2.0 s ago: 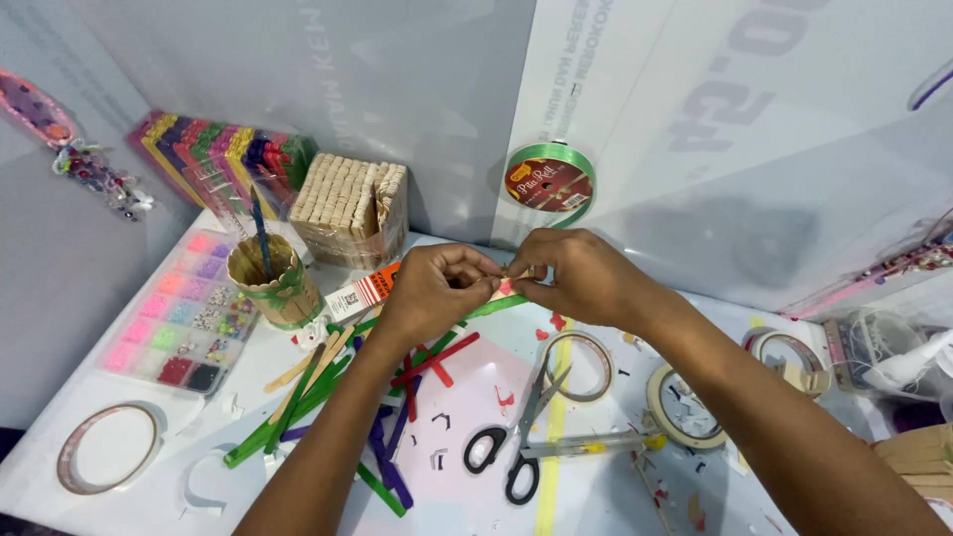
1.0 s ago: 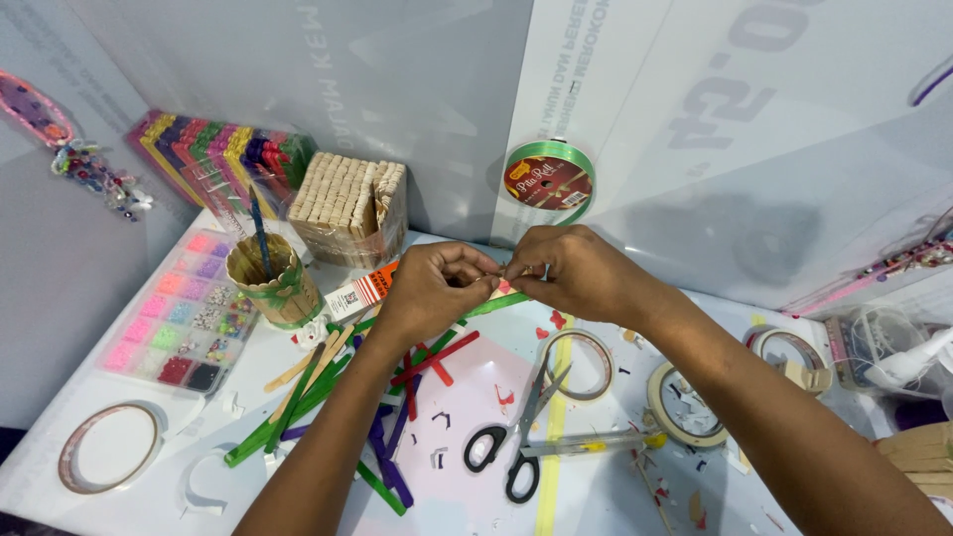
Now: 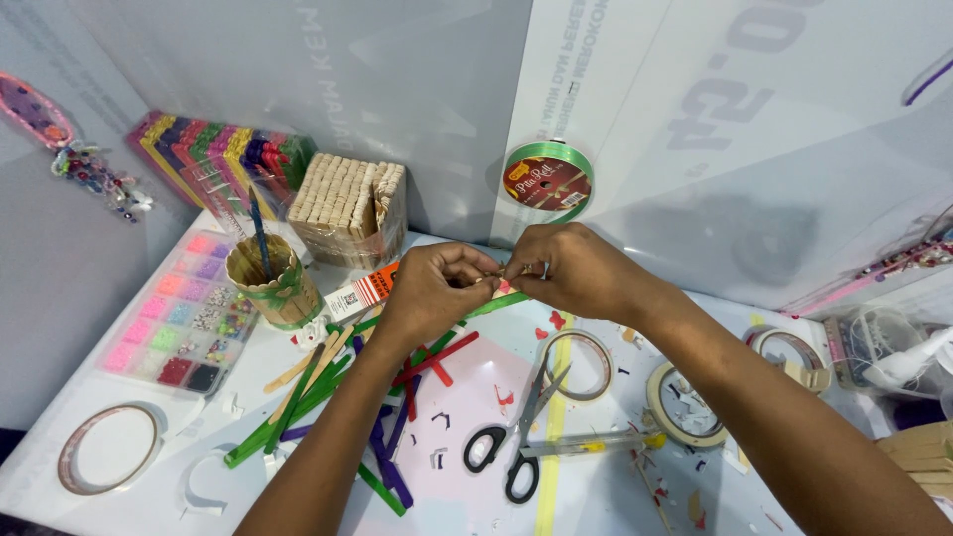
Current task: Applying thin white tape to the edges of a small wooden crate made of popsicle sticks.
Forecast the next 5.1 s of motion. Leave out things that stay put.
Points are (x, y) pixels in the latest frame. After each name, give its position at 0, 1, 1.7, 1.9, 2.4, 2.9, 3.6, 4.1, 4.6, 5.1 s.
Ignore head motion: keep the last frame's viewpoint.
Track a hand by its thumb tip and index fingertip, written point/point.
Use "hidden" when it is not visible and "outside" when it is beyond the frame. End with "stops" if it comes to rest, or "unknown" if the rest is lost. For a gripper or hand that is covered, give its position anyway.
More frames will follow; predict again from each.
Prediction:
popsicle-stick crate with green trim: (494, 287) (488, 285) (484, 284) (490, 276) (500, 287) (490, 282) (496, 303) (491, 302) (490, 296) (482, 269)
left hand: (499, 289)/(499, 271) (479, 282)/(495, 262) (474, 283)/(495, 256) (467, 281)/(489, 252) (473, 296)/(500, 269) (494, 305)/(508, 277) (495, 322)/(512, 272) (492, 321)/(511, 256) (488, 311)/(501, 250) (487, 277)/(492, 240)
right hand: (515, 282)/(505, 279) (516, 282)/(504, 274) (513, 281)/(503, 279) (517, 263)/(504, 257) (527, 311)/(513, 264) (520, 314)/(511, 280) (520, 317)/(514, 307) (525, 320)/(517, 308) (556, 281)/(533, 276) (568, 356)/(546, 349)

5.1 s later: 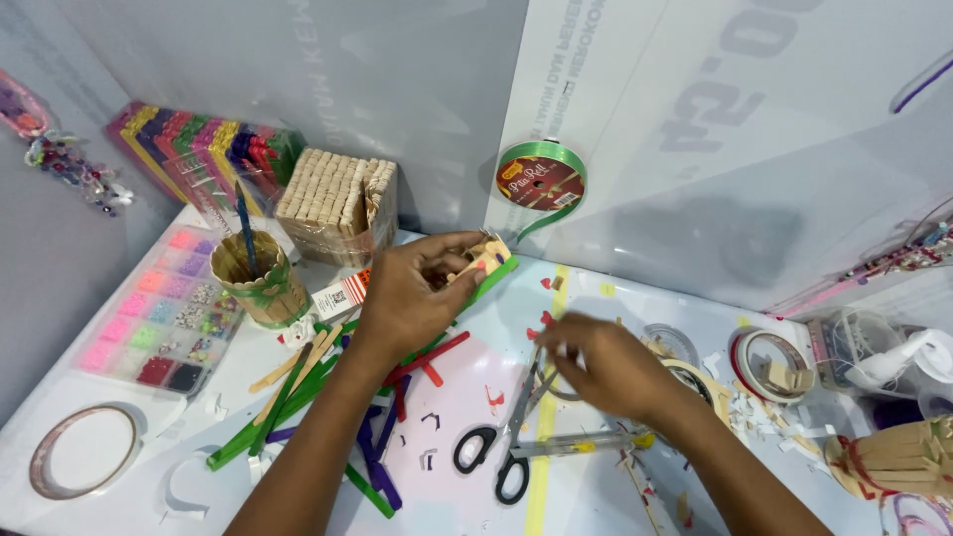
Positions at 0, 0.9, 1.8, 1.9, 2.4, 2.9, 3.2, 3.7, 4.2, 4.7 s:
clear and yellow craft knife: (581, 444) (573, 323) (562, 333) (561, 333) (560, 334) (570, 321) (562, 319) (552, 317) (553, 316) (588, 302)
left hand: (479, 276)/(484, 239) (488, 294)/(484, 262) (476, 299)/(469, 258) (476, 299)/(469, 258) (477, 301)/(471, 257) (474, 296)/(468, 250) (478, 297)/(472, 252) (480, 299)/(472, 253) (482, 300)/(474, 255) (493, 299)/(492, 253)
right hand: (559, 356)/(537, 350) (559, 322)/(536, 288) (534, 299)/(520, 299) (534, 299)/(521, 298) (529, 302)/(516, 301) (538, 301)/(525, 289) (530, 310)/(520, 292) (528, 310)/(516, 292) (525, 314)/(517, 296) (578, 289)/(572, 277)

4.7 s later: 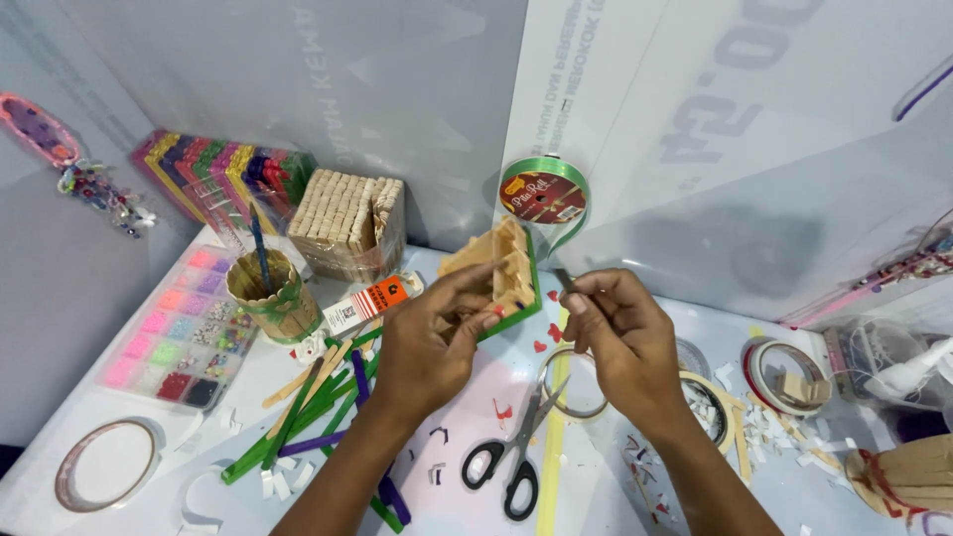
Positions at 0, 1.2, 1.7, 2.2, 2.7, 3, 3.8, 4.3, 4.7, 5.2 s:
popsicle-stick crate with green trim: (488, 278) (575, 238) (555, 232) (506, 256) (534, 244) (525, 257) (505, 318) (501, 329) stops
clear and yellow craft knife: (590, 313) (660, 337) (640, 337) (634, 328) (629, 321) (616, 346) (637, 358) (618, 428) stops
left hand: (496, 311)/(494, 267) (429, 378)/(358, 308) (524, 331)/(529, 328) (493, 306)/(516, 304) (481, 319)/(464, 286) (419, 289)/(425, 250) (492, 323)/(476, 336) (484, 321)/(471, 341) (491, 329)/(478, 345) (489, 328)/(481, 342)
right hand: (580, 300)/(573, 289) (645, 299)/(634, 287) (614, 287)/(615, 296) (557, 327)/(583, 292) (589, 287)/(589, 278) (592, 272)/(594, 302) (604, 265)/(587, 286) (599, 325)/(609, 304) (522, 344)/(517, 331) (518, 345)/(511, 340)

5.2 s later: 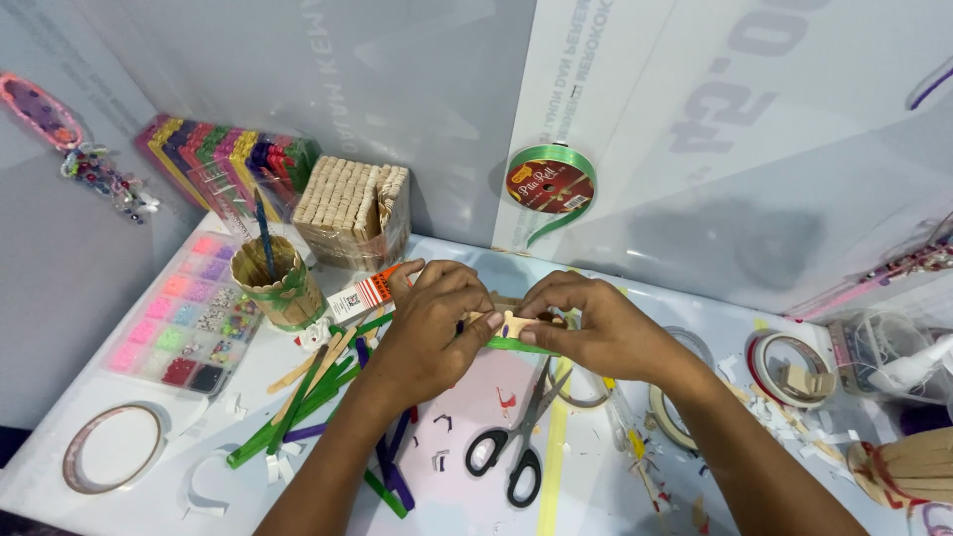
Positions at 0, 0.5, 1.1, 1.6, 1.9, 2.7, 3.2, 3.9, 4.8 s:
popsicle-stick crate with green trim: (503, 319) (506, 301) (500, 284) (494, 277) (492, 274) (489, 272) (493, 273) (517, 295) (523, 283)
left hand: (495, 317)/(486, 332) (501, 324)/(490, 326) (508, 316)/(491, 323) (503, 307)/(487, 317) (498, 304)/(484, 313) (491, 300)/(477, 309) (483, 290)/(470, 299) (470, 274)/(498, 275) (494, 314)/(508, 285)
right hand: (524, 334)/(516, 330) (535, 341)/(531, 322) (547, 314)/(533, 315) (534, 303)/(528, 307) (528, 299)/(523, 304) (528, 299)/(524, 303) (532, 324)/(530, 246) (556, 313)/(554, 275) (561, 310)/(562, 284)

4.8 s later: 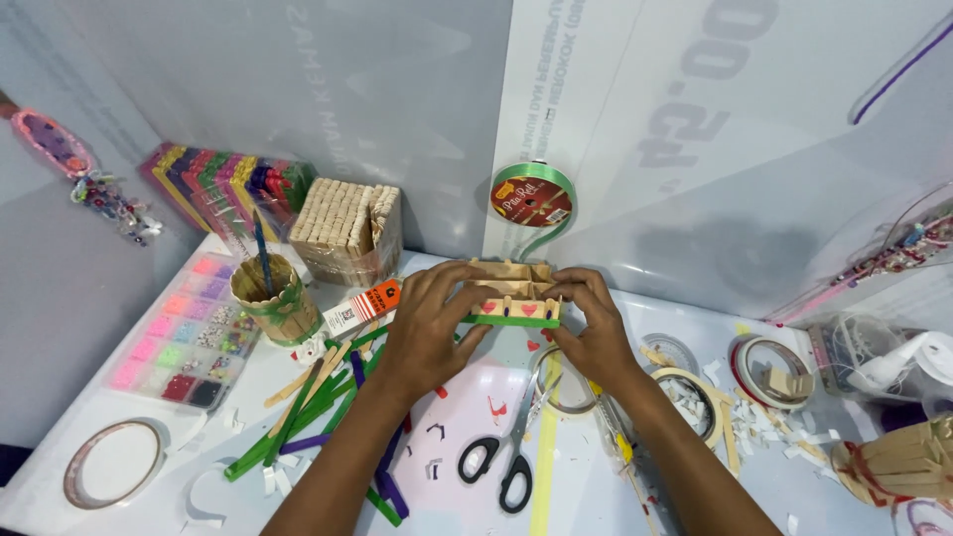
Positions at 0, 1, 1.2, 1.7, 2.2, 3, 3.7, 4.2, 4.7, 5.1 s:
popsicle-stick crate with green trim: (509, 293) (521, 298) (517, 292) (507, 285) (502, 293) (484, 292) (481, 304) stops
clear and yellow craft knife: (612, 421) (612, 421) (612, 421) (612, 421) (612, 421) (612, 421) (612, 421) (608, 366) (629, 417) (629, 417)
left hand: (482, 323)/(494, 294) (483, 315)/(484, 288) (472, 304)/(477, 283) (475, 305)/(488, 289) (495, 315)/(459, 268) (438, 316)/(447, 302) (504, 385)/(513, 362) (523, 422)/(520, 395) (540, 376)/(540, 370) (557, 358)/(554, 355)
right hand: (547, 318)/(546, 293) (546, 324)/(550, 270) (551, 321)/(550, 287) (556, 314)/(547, 291) (545, 313)/(542, 291) (562, 321)/(554, 309) (575, 345)/(574, 338) (596, 384)/(595, 378) (586, 356)/(575, 354) (559, 361)/(547, 353)

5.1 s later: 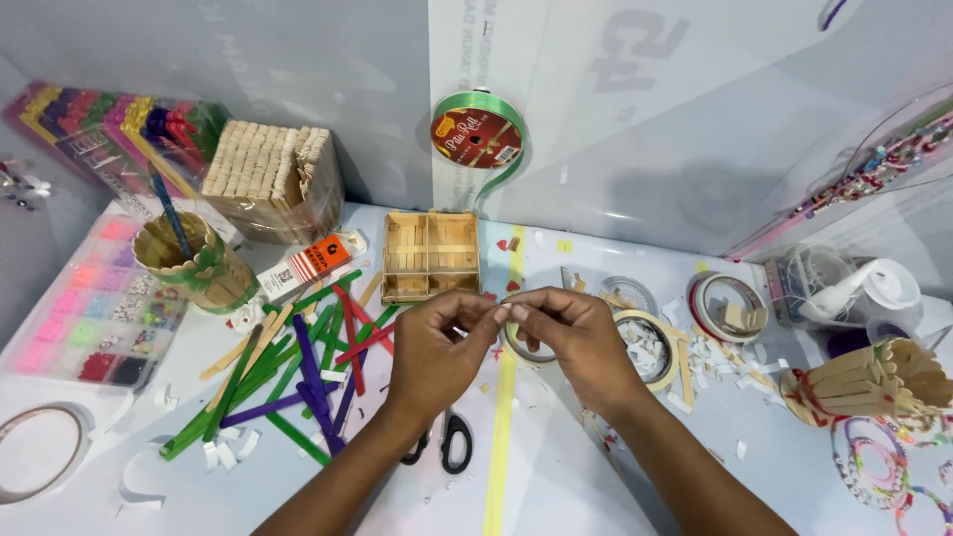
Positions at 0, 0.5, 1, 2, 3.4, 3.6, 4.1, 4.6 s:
thin white tape roll: (536, 329) (539, 324) (533, 329) (536, 292) (467, 326) (470, 330) (395, 273) (402, 275)
left hand: (507, 308)/(505, 305) (462, 296)/(470, 300) (479, 329)/(481, 329) (552, 447)/(547, 445) (451, 291)/(475, 316) (454, 291)/(478, 319) (339, 249)/(383, 256) (350, 251)/(387, 262)
right hand: (511, 311)/(500, 303) (553, 363)/(540, 354) (569, 298)/(541, 292) (570, 267)/(549, 254) (473, 288)/(466, 295) (471, 289)/(470, 299) (502, 358)/(487, 350) (542, 392)/(535, 384)

